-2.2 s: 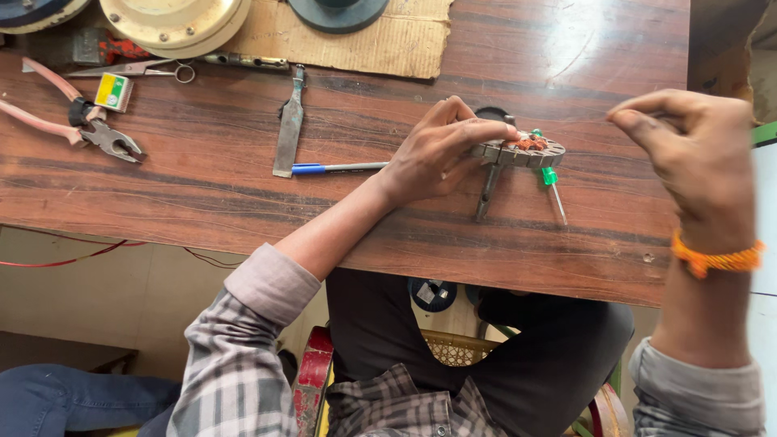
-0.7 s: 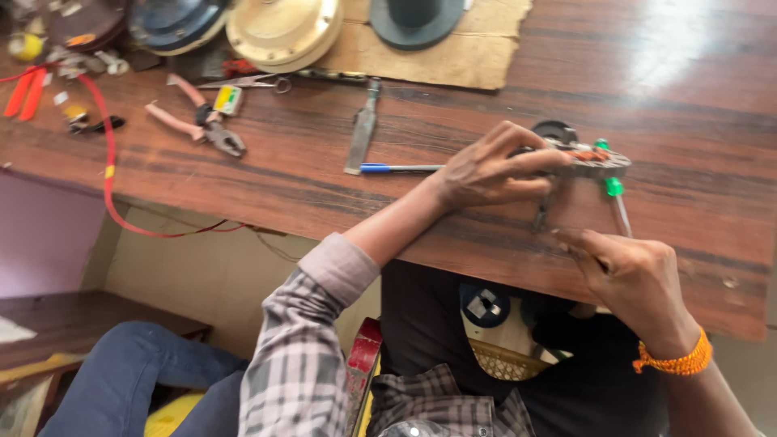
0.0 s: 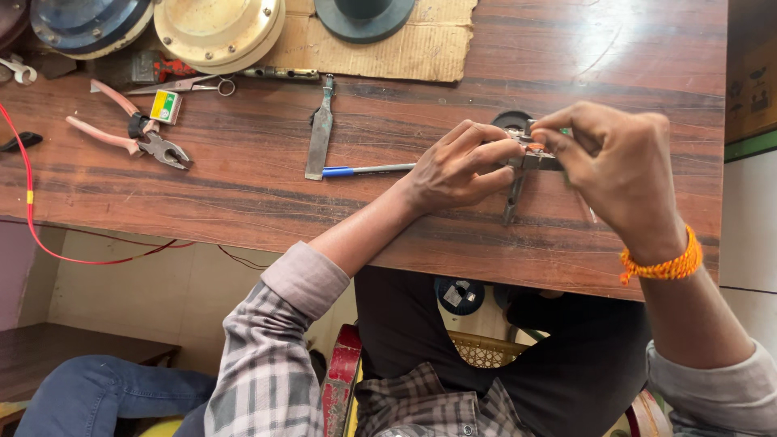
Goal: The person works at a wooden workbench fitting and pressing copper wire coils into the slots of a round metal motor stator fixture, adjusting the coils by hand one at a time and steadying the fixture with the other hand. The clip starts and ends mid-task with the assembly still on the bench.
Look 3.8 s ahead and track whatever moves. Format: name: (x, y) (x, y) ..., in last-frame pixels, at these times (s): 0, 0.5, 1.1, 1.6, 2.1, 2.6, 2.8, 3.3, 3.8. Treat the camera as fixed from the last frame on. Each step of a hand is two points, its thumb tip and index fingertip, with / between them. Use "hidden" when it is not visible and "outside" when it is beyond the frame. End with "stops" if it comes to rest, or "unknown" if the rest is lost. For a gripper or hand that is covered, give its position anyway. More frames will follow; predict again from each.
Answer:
round metal motor stator with shaft and copper coils: (534, 157) (549, 154) (535, 163) (540, 165) (547, 159) (549, 149) (546, 145) (537, 154) (555, 153)
thin copper wire strand: (529, 134) (546, 117) (579, 170) hidden hidden hidden hidden (534, 138) (547, 125)
left hand: (510, 174)/(502, 171) (520, 177)/(522, 177) (492, 177)/(534, 133) (513, 183)/(538, 153) (516, 166)/(539, 147) (528, 174)/(535, 177) (521, 174)/(514, 170) (523, 172)/(514, 171) (531, 172)/(557, 178)
right hand: (540, 131)/(541, 123) (561, 101)/(562, 98) (602, 172)/(601, 161) (541, 209)/(537, 203) (531, 227)/(526, 222) (520, 236)/(512, 226) (547, 224)/(538, 214) (545, 132)/(545, 128) (558, 113)/(555, 110)

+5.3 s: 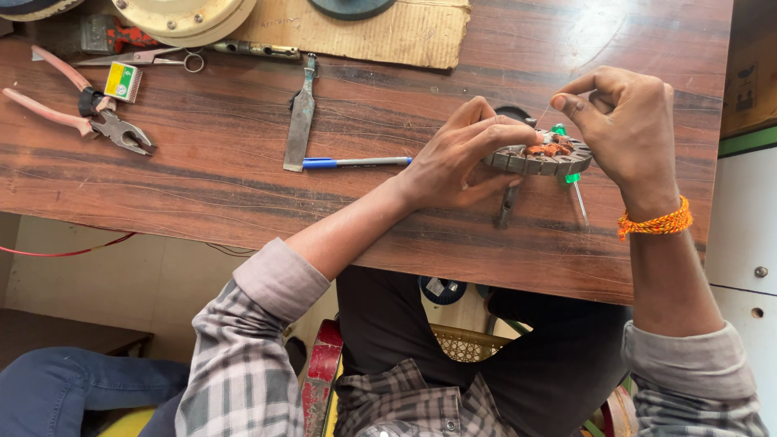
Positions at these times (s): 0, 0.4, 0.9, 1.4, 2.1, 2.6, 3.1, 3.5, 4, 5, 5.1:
round metal motor stator with shaft and copper coils: (540, 155) (534, 154) (529, 152) (531, 151) (530, 147) (508, 124) (473, 101) (478, 111) (500, 130) (547, 145) (552, 147)
thin copper wire strand: (545, 113) (575, 118) hidden hidden hidden hidden hidden hidden (510, 110) hidden hidden
left hand: (521, 181)/(535, 136) (507, 170)/(531, 110) (494, 171)/(526, 148) (507, 167)/(533, 143) (498, 153)/(518, 130) (482, 148)/(499, 151) (459, 140)/(458, 144) (456, 146)/(437, 152) (491, 164)/(471, 165) (524, 159)/(553, 134) (522, 158)/(555, 139)
right hand: (560, 98)/(565, 95) (591, 106)/(594, 104) (556, 201)/(553, 190) (530, 198)/(522, 190) (512, 227)/(504, 217) (490, 217)/(485, 208) (468, 195)/(464, 183) (514, 176)/(513, 165) (522, 94)/(523, 90) (631, 86)/(637, 80) (641, 108)/(647, 101)

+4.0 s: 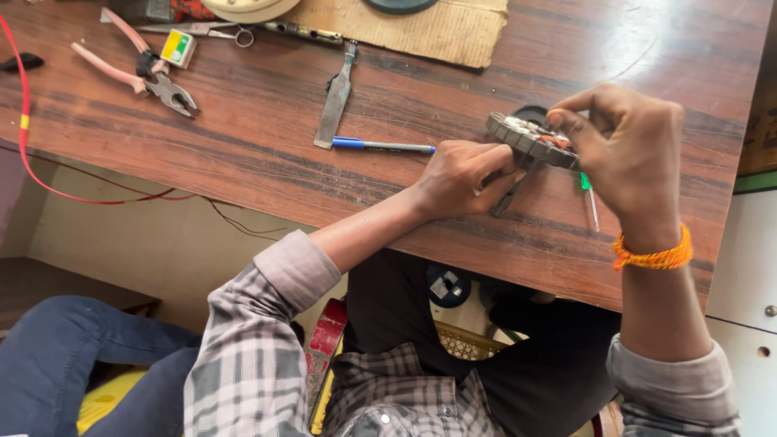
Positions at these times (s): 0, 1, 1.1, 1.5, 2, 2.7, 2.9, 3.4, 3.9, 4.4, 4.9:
round metal motor stator with shaft and copper coils: (533, 141) (578, 161) (583, 163) (577, 158) (582, 151) (563, 141) (571, 142) (579, 144) (564, 144) (575, 158) (584, 160)
thin copper wire strand: (546, 123) hidden hidden hidden hidden (569, 127) (575, 122) (599, 111) (587, 113) (581, 127) (631, 138)
left hand: (520, 174)/(500, 172) (553, 173)/(587, 150) (551, 171)/(587, 155) (559, 166)/(583, 141) (548, 188)/(553, 177) (554, 161)/(539, 153) (547, 156)/(537, 152) (550, 161)/(565, 146) (541, 155)/(553, 124) (559, 173)/(579, 131) (571, 178)/(589, 140)
right hand: (560, 107)/(561, 104) (670, 110)/(677, 106) (679, 132)/(686, 127) (574, 203)/(573, 198) (550, 203)/(549, 192) (582, 118)/(584, 112) (594, 111)/(591, 104) (615, 102)/(620, 94) (600, 103)/(605, 98) (594, 117)/(594, 110) (646, 129)/(652, 131)

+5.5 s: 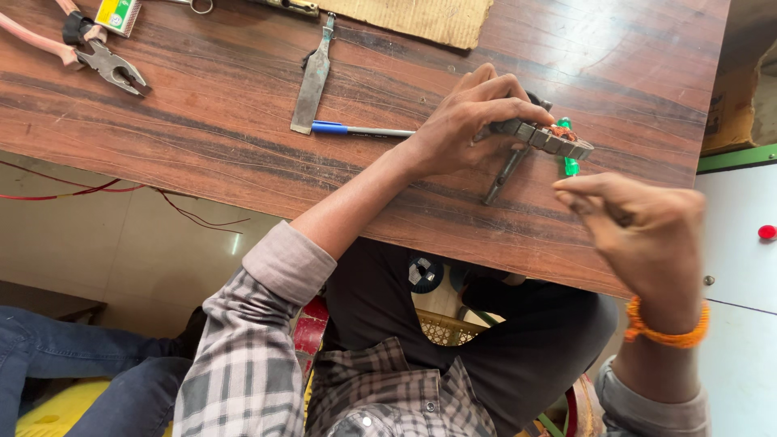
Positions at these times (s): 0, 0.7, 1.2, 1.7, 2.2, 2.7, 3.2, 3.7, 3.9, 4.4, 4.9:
round metal motor stator with shaft and copper coils: (543, 137) (546, 128) (541, 121) (537, 125) (554, 129) (543, 129) (543, 138) (540, 136) (534, 130) (506, 113) (514, 118)
thin copper wire strand: hidden hidden hidden hidden (559, 101) (568, 95) (566, 153) hidden hidden hidden hidden
left hand: (523, 149)/(550, 119) (511, 152)/(519, 154) (506, 153)/(498, 151) (517, 148)/(506, 143) (521, 152)/(507, 146) (515, 136)/(550, 140) (514, 144)/(547, 127) (510, 137)/(538, 120) (506, 135)/(530, 109) (471, 137)/(478, 135) (482, 142)/(476, 135)
right hand: (572, 190)/(562, 178) (522, 182)/(518, 168) (527, 176)/(525, 163) (556, 127)/(559, 120) (572, 91)/(571, 86) (584, 85)/(589, 78) (585, 163)/(588, 156) (522, 166)/(525, 163) (499, 170)/(496, 160) (488, 168)/(490, 154) (527, 153)/(530, 147)

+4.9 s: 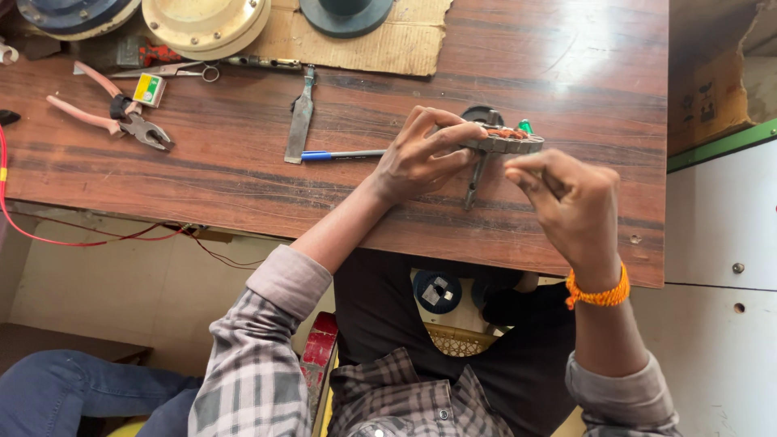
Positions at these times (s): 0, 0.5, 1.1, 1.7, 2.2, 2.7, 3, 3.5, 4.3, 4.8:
round metal motor stator with shaft and copper coils: (500, 141) (519, 147) (514, 146) (519, 150) (519, 153) (523, 156) (520, 147) (511, 142) (510, 142) (544, 146)
thin copper wire strand: hidden (517, 121) (515, 121) (520, 111) hidden hidden hidden hidden hidden (553, 117)
left hand: (474, 166)/(467, 160) (505, 170)/(491, 164) (497, 183)/(487, 183) (494, 171)/(486, 172) (496, 167)/(512, 135) (500, 169)/(516, 142) (502, 172)/(512, 171) (490, 171)/(494, 169) (507, 167)/(493, 165) (515, 165)/(522, 162)
right hand: (513, 170)/(515, 165) (523, 109)/(528, 108) (519, 112)/(523, 109) (531, 96)/(531, 96) (603, 122)/(605, 117) (523, 201)/(522, 198) (507, 199)/(507, 198) (528, 202)/(526, 192) (520, 140)/(527, 134) (562, 105)/(565, 101)

